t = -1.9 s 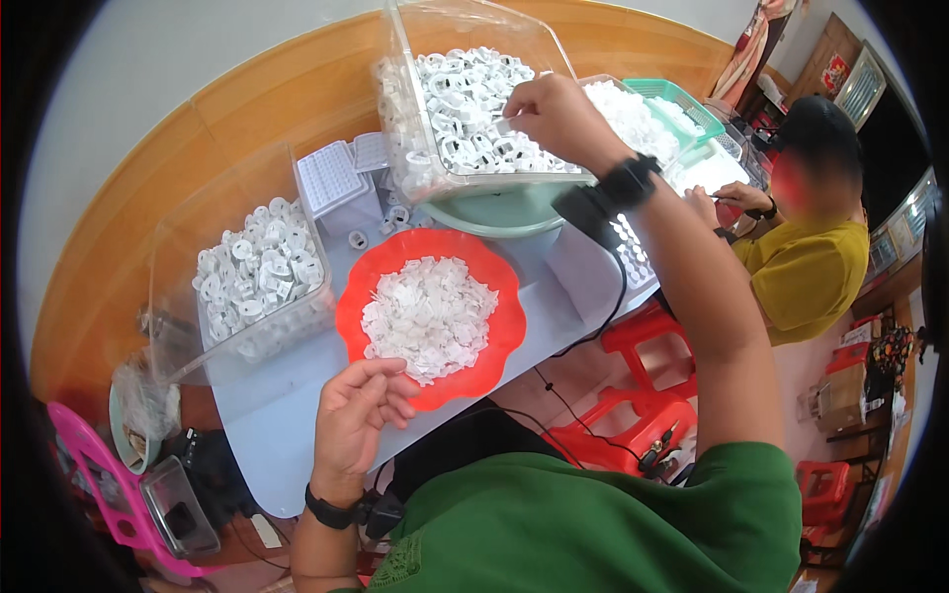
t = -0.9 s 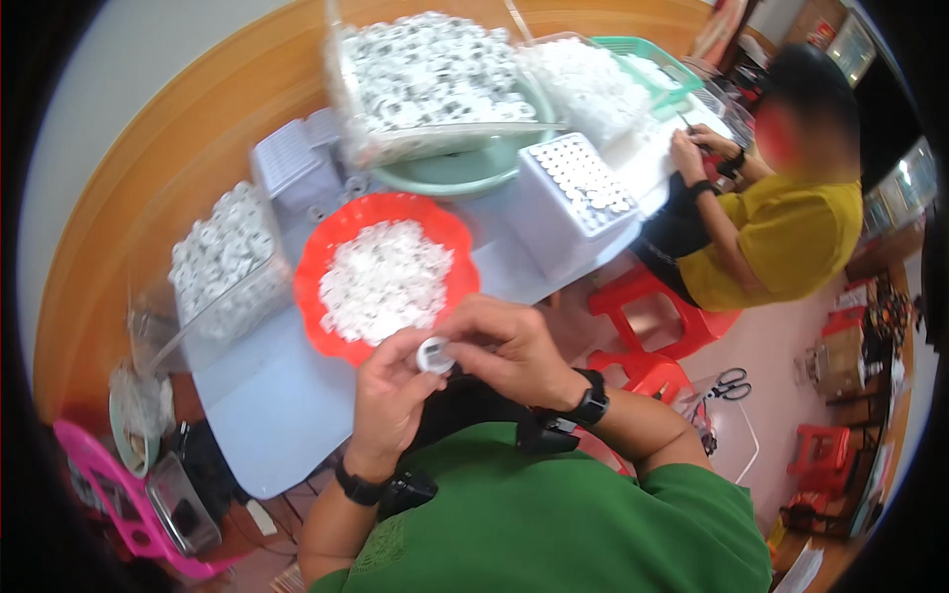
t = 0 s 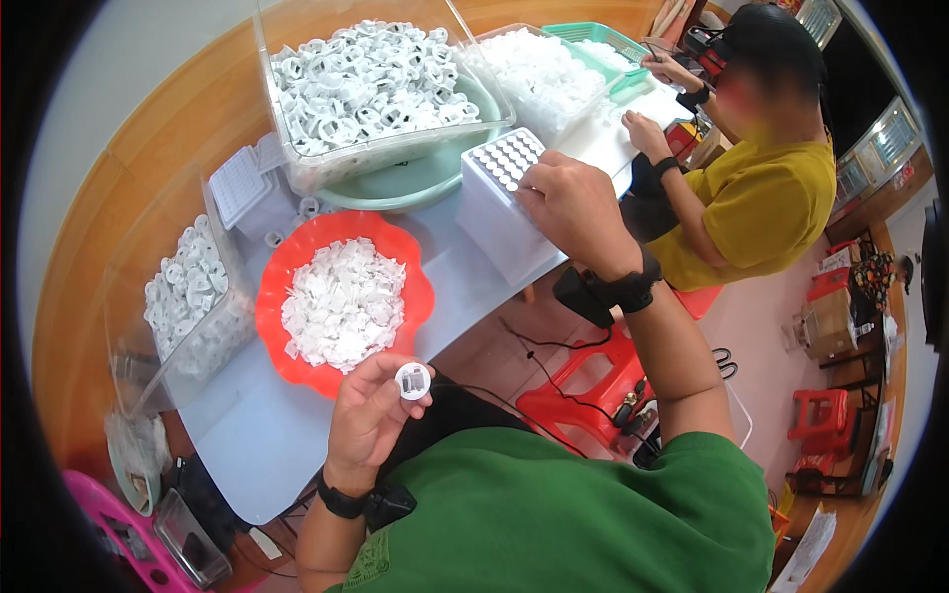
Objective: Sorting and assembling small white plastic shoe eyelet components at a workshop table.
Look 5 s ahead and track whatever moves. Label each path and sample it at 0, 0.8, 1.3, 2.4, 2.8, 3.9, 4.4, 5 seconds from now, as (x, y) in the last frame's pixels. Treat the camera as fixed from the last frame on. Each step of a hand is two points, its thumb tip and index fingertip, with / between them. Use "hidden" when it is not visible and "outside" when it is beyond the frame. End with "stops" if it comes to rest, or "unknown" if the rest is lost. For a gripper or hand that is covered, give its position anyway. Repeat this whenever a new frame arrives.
left hand: (391, 381)/(410, 366) (381, 382)/(399, 360) (386, 383)/(401, 360) (404, 381)/(416, 361) (406, 379)/(421, 361) (377, 374)/(390, 357) (384, 371)/(401, 353) (393, 375)/(405, 355)
right hand: (526, 193)/(535, 198) (542, 197)/(548, 191) (431, 366)/(436, 357) (435, 378)/(437, 368) (457, 363)/(457, 353) (558, 199)/(557, 200) (559, 208)/(560, 206) (550, 241)/(547, 239)

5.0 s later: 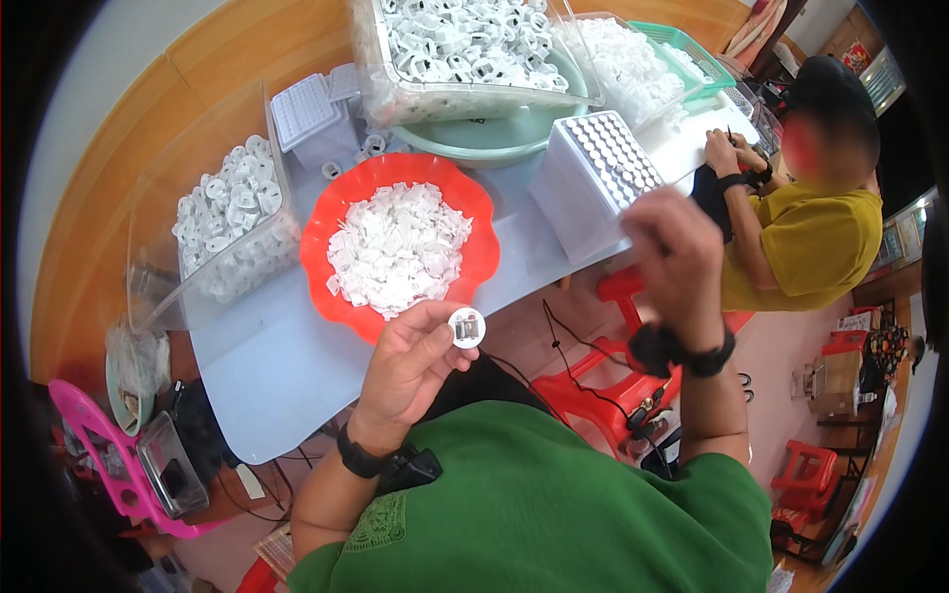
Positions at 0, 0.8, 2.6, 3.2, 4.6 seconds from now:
round white plastic light housing: (466, 328) (482, 336) stops
left hand: (448, 328)/(464, 310) (469, 341)/(482, 319) (471, 337)/(486, 318) (473, 334)/(487, 316) (476, 329)/(493, 316)
right hand: (636, 225)/(637, 222) (505, 341)/(511, 337) (496, 337)/(501, 328) (501, 335)/(512, 331) (502, 337)/(515, 331)

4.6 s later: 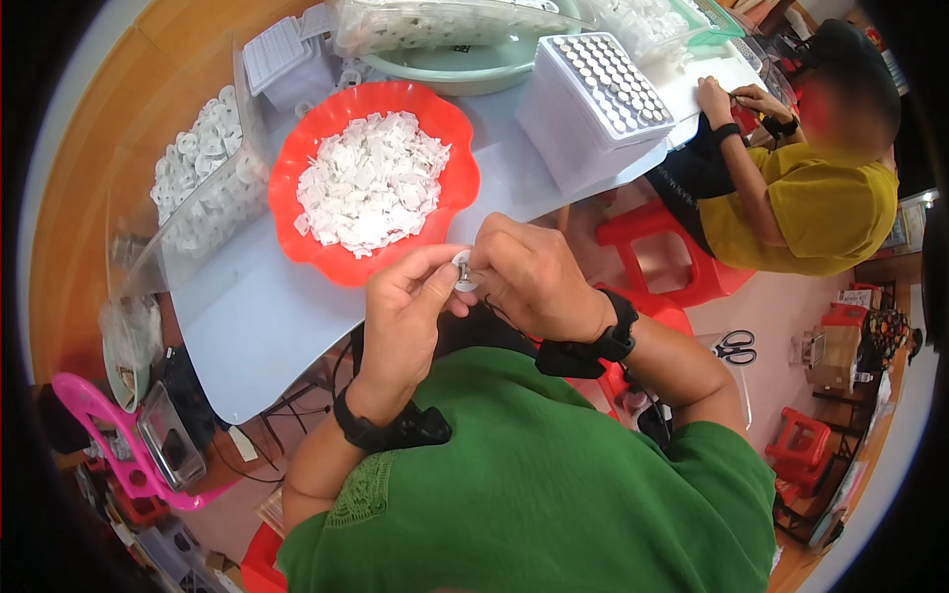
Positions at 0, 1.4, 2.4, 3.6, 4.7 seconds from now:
round white plastic light housing: (464, 270) (458, 264) (428, 277) (300, 275) (375, 277)
left hand: (450, 265)/(470, 250) (440, 264)/(457, 243) (450, 294)/(446, 260) (276, 281)/(297, 252) (355, 282)/(371, 254)
right hand: (480, 273)/(493, 266) (464, 264)/(474, 260) (460, 291)/(454, 281) (404, 196)/(406, 191) (391, 276)/(370, 270)

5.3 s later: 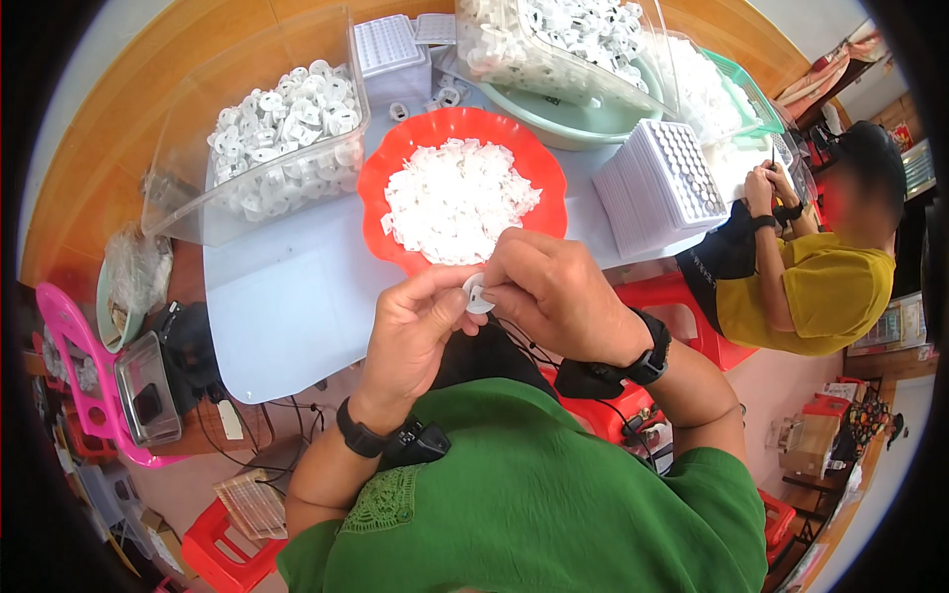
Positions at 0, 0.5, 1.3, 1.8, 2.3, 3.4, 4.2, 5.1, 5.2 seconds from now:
round white plastic light housing: (477, 294) (475, 290) (410, 258) hidden hidden hidden hidden hidden hidden
round white plastic light housing: hidden hidden hidden hidden hidden (477, 308) (495, 307) (506, 286) (505, 287)
small white plastic battery cover: (480, 299) (477, 291) (411, 260) hidden hidden hidden hidden hidden hidden
left hand: (462, 292)/(481, 271) (470, 294)/(482, 268) (395, 250)/(413, 226) (307, 171)/(340, 155) (328, 233)/(356, 219) (453, 293)/(478, 284) (477, 310)/(502, 282) (488, 292)/(509, 265) (486, 293)/(508, 265)
right hand: (494, 291)/(509, 285) (497, 291)/(507, 279) (511, 280)/(515, 265) (566, 29)/(574, 34) (541, 28)/(554, 31) (488, 299)/(491, 290) (709, 199)/(709, 195) (704, 197)/(706, 194) (701, 205)/(707, 203)

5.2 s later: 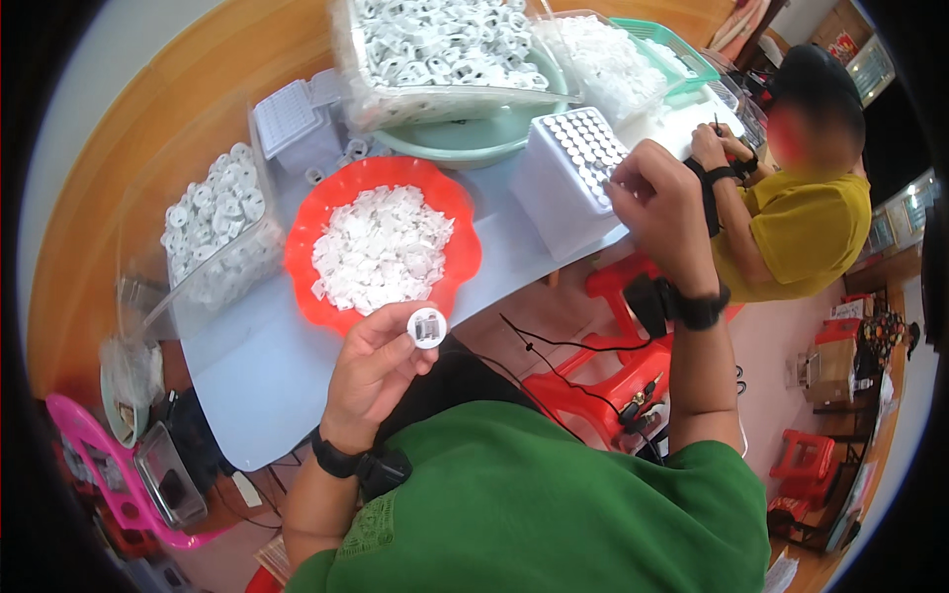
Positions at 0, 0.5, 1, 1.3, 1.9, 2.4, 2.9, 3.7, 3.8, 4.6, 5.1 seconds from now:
round white plastic light housing: (427, 328) (430, 342) (439, 342) (435, 337) (431, 332) (435, 332) (439, 342) (448, 345) (450, 346) (457, 354) (457, 360)
left hand: (409, 338)/(426, 306) (418, 354)/(432, 322) (433, 353)/(443, 323) (426, 347)/(435, 319) (419, 340)/(427, 314) (420, 344)/(433, 313) (430, 356)/(439, 326) (446, 359)/(454, 329) (448, 359)/(454, 326) (460, 373)/(459, 337) (466, 377)/(466, 343)
right hand: (616, 191)/(620, 187) (454, 344)/(455, 339) (465, 351)/(460, 343) (525, 297)/(516, 281) (627, 177)/(631, 180) (613, 207)/(621, 204) (465, 345)/(461, 335) (467, 345)/(478, 343) (468, 345)/(480, 340) (475, 365)/(470, 357) (478, 368)/(479, 360)

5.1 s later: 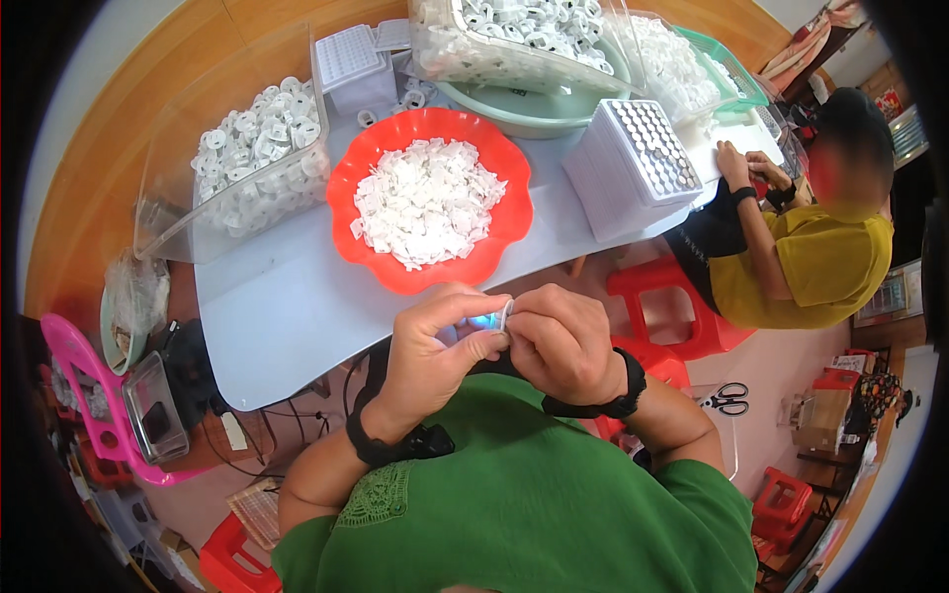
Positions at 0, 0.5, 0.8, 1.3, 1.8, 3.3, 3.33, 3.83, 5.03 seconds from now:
round white plastic light housing: (497, 317) (393, 292) (349, 286) (358, 287) (382, 294) (421, 293) (420, 293) (426, 289) hidden
small white plastic battery cover: hidden hidden hidden hidden (451, 247) (463, 257) (462, 256) (448, 276) (439, 307)
left hand: (501, 337)/(508, 302) (391, 307)/(395, 277) (330, 296)/(343, 268) (340, 298)/(352, 271) (363, 304)/(376, 276) (396, 300)/(419, 276) (396, 299)/(419, 275) (405, 298)/(424, 265) unknown
right hand: (515, 329)/(521, 319) (480, 261)/(479, 256) (451, 241)/(440, 234) (456, 252)/(440, 245) (461, 243)/(453, 237) (471, 266)/(451, 254) (470, 266)/(452, 255) (462, 275)/(453, 266) (460, 304)/(437, 291)

